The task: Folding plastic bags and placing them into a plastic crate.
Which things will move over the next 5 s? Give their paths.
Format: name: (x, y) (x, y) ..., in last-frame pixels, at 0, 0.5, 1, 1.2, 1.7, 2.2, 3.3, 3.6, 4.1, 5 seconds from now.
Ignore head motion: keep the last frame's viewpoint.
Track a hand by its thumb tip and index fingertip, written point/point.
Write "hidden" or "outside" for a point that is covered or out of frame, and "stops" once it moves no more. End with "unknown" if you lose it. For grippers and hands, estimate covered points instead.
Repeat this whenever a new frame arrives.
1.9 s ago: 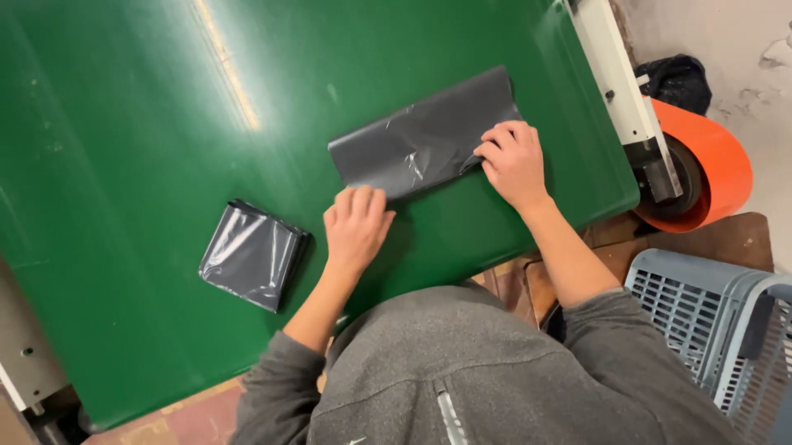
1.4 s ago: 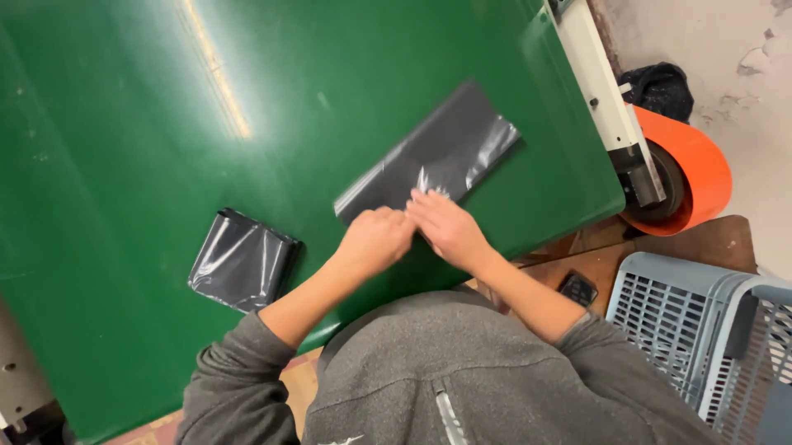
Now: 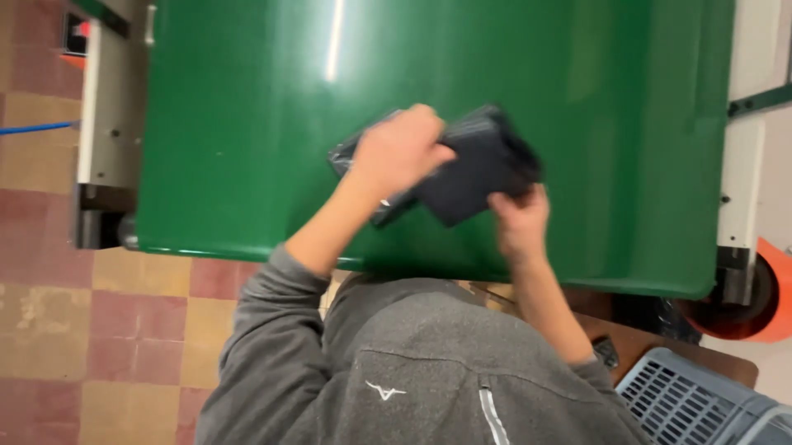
dark gray plastic bag: (478, 167) (402, 160) (409, 170) (500, 236) outside (670, 420) hidden hidden hidden hidden
dark gray plastic bag: (355, 161) (374, 167) (396, 173) (472, 224) outside (659, 415) hidden hidden hidden hidden
dark gray plastic bag: hidden hidden hidden hidden hidden hidden (296, 127) (296, 153) (337, 118) (311, 157)
left hand: (451, 158)/(436, 140) (386, 138)/(370, 120) (404, 151)/(396, 132) (485, 228)/(501, 213) (625, 338)/(643, 328) (455, 277)/(458, 270) (246, 265)/(250, 251) (225, 230)/(227, 218) (273, 38)/(267, 30) (208, 123)/(247, 122)
right hand: (496, 195)/(515, 167) (416, 179)/(426, 162) (420, 188)/(470, 151) (493, 247)/(543, 213) outside outside (357, 268)/(349, 256) (395, 247)/(397, 234) (397, 62)/(406, 47) (375, 197)/(367, 189)

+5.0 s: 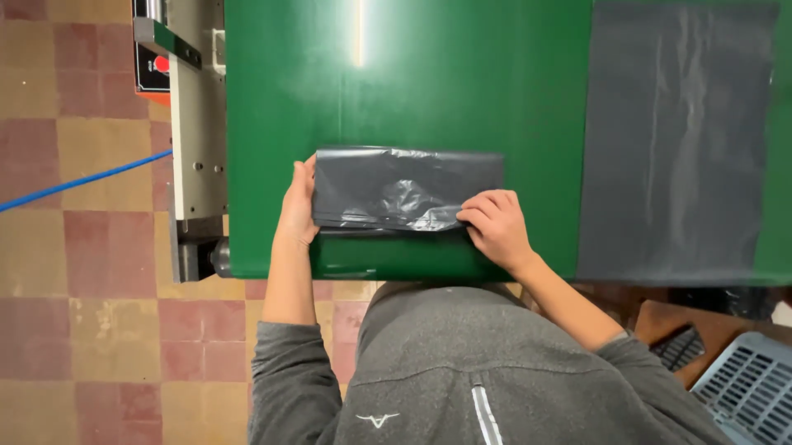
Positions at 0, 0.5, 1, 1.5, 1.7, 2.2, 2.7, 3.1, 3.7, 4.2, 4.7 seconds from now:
dark gray plastic bag: (408, 190) (418, 206) (455, 201) (462, 199) stops
dark gray plastic bag: (676, 142) (676, 142) (676, 142) (676, 142) (676, 142) (688, 193) (644, 151) (623, 149) (649, 177) (658, 185) (667, 184)
left hand: (299, 161)/(326, 151) (355, 252)/(350, 249) (420, 160)/(410, 183) (445, 189)/(427, 180) (546, 280)/(568, 266) (651, 316)/(682, 308) (619, 92)/(602, 98) (585, 88)/(569, 91) (538, 131)/(583, 141) (598, 234)/(608, 212) (591, 227)/(592, 226)
right hand: (468, 221)/(462, 215) (429, 257)/(416, 235) (472, 219)/(464, 212) (531, 276)/(511, 279) (595, 276)/(576, 267) (684, 322)/(695, 298) (753, 130)/(765, 111) (698, 86)/(720, 47) (746, 196)/(750, 187) (714, 231)/(715, 221) (618, 248)/(627, 222)

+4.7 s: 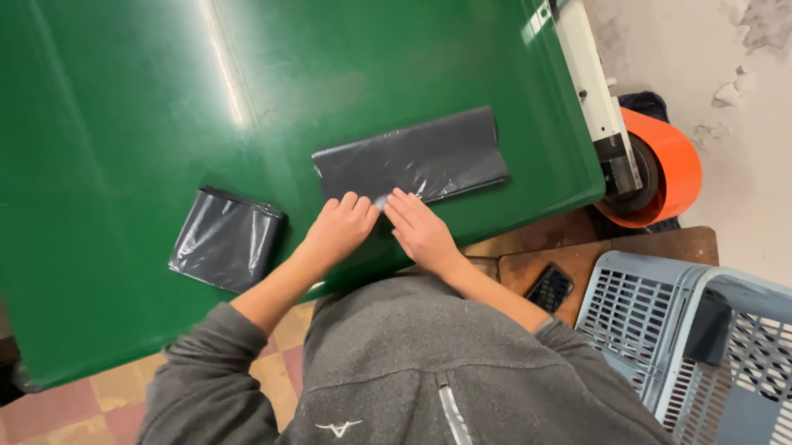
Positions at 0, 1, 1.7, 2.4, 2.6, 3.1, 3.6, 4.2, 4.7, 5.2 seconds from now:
dark gray plastic bag: (226, 240) (226, 240) (226, 240) (231, 249) (232, 251) (487, 353) (653, 336) hidden hidden hidden
dark gray plastic bag: (411, 158) (438, 166) (438, 174) (256, 228) (247, 239) (471, 331) (644, 327) (624, 292) (661, 304) hidden
left hand: (364, 221)/(363, 220) (404, 146)/(395, 159) (385, 199)/(369, 193) (211, 220)/(184, 213) (218, 220)/(192, 212) (483, 334)/(502, 339) (508, 323)/(514, 308) (499, 332)/(502, 321) (433, 295)/(429, 265) (394, 263)/(405, 245)
right hand: (396, 231)/(386, 206) (457, 193)/(446, 190) (439, 196)/(447, 178) (261, 243)/(266, 214) (256, 251)/(278, 211) (485, 352)/(499, 320) (679, 361)/(689, 363) (643, 326)/(664, 326) (618, 271)/(637, 257) (679, 306)/(682, 302)

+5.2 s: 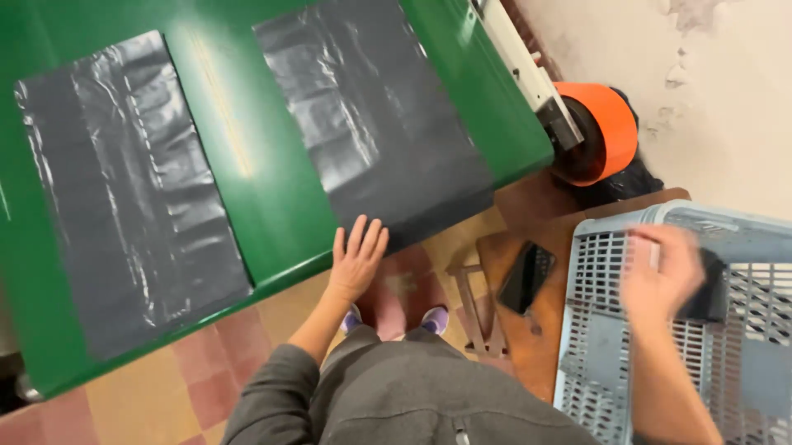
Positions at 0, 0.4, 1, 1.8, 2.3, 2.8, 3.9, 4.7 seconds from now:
dark gray plastic bag: (371, 117) (365, 123) (358, 127) (355, 132) (354, 136) (357, 130) (399, 140) (399, 133)
dark gray plastic bag: (134, 195) (134, 195) (134, 195) (134, 195) (134, 195) (134, 195) (134, 195) (180, 199)
left hand: (375, 249)/(382, 229) (365, 247)/(368, 237) (283, 132)/(282, 135) (267, 94)/(255, 82) (249, 139)/(301, 136) (321, 191)/(308, 167) (367, 133)/(354, 137) (212, 330)/(165, 292)
right hand: (634, 236)/(636, 233) (430, 250)/(438, 202) (436, 91)/(438, 75) (373, 67)/(371, 50) (402, 123)/(394, 115) (412, 151)/(403, 142) (425, 160)/(419, 159) (251, 308)/(208, 277)

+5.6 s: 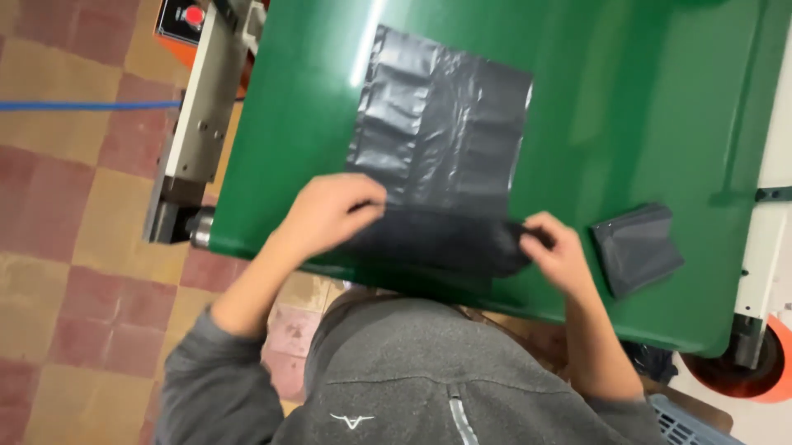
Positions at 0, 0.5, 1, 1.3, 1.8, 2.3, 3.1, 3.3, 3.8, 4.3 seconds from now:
dark gray plastic bag: (636, 250) (636, 250) (636, 250) (636, 250) (636, 250) (636, 250) (636, 250) (636, 250) (624, 250) (734, 403)
dark gray plastic bag: (436, 161) (429, 145) (430, 157) (425, 171) (433, 173) (435, 203) (480, 221) (577, 253) (617, 240) (711, 384)
left hand: (379, 211)/(380, 199) (415, 51)/(413, 44) (372, 72)/(406, 97) (343, 123)/(355, 119) (370, 201)/(379, 188) (401, 245)/(401, 241) (487, 205)/(489, 195) (579, 230)/(581, 219) (628, 227)/(624, 205) (726, 385)/(763, 394)
right hand: (521, 237)/(524, 229) (505, 92)/(520, 64) (502, 133)/(506, 121) (475, 208)/(475, 201) (431, 233)/(428, 201) (403, 259)/(400, 236) (479, 240)/(493, 231) (576, 275)/(608, 264) (630, 265)/(652, 264) (722, 403)/(784, 398)

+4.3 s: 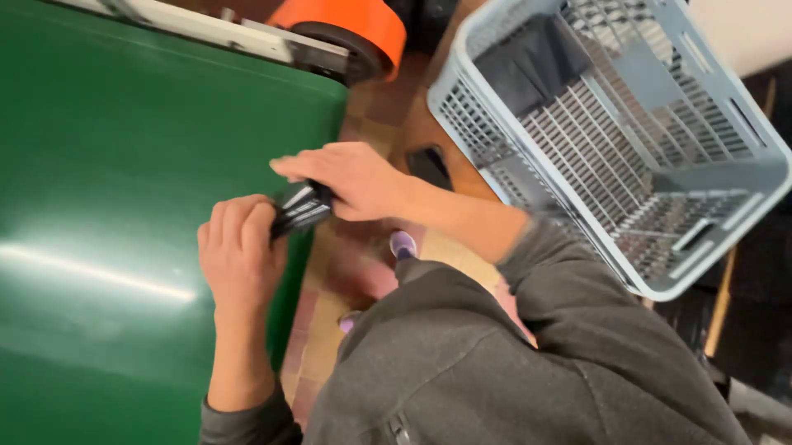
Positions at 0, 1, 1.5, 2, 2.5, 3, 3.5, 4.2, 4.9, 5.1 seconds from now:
dark gray plastic bag: (303, 213) (554, 67) hidden hidden hidden hidden hidden hidden hidden hidden
dark gray plastic bag: (303, 205) (554, 62) (555, 42) (555, 42) (555, 42) (555, 42) (555, 42) hidden hidden hidden
dark gray plastic bag: hidden (197, 207) (197, 207) (197, 207) (197, 207) (187, 208) (150, 241) (171, 200) (192, 224) (183, 226)
left hand: (283, 219)/(273, 204) (369, 250)/(352, 234) (367, 253)/(342, 243) (339, 278)/(312, 266) (313, 309)/(297, 288) (295, 307)/(277, 290) (211, 326)/(201, 313) (81, 263)/(85, 267) (126, 320)/(164, 277) (165, 309)/(144, 307)
right hand: (324, 197)/(289, 155) (586, 63)/(602, 62) (526, 57)/(534, 21) (527, 61)/(532, 32) (424, 102)/(421, 95) (349, 151)/(344, 134) (262, 84)/(266, 101) (115, 129)/(72, 113) (240, 172)/(222, 178) (248, 173)/(233, 179)

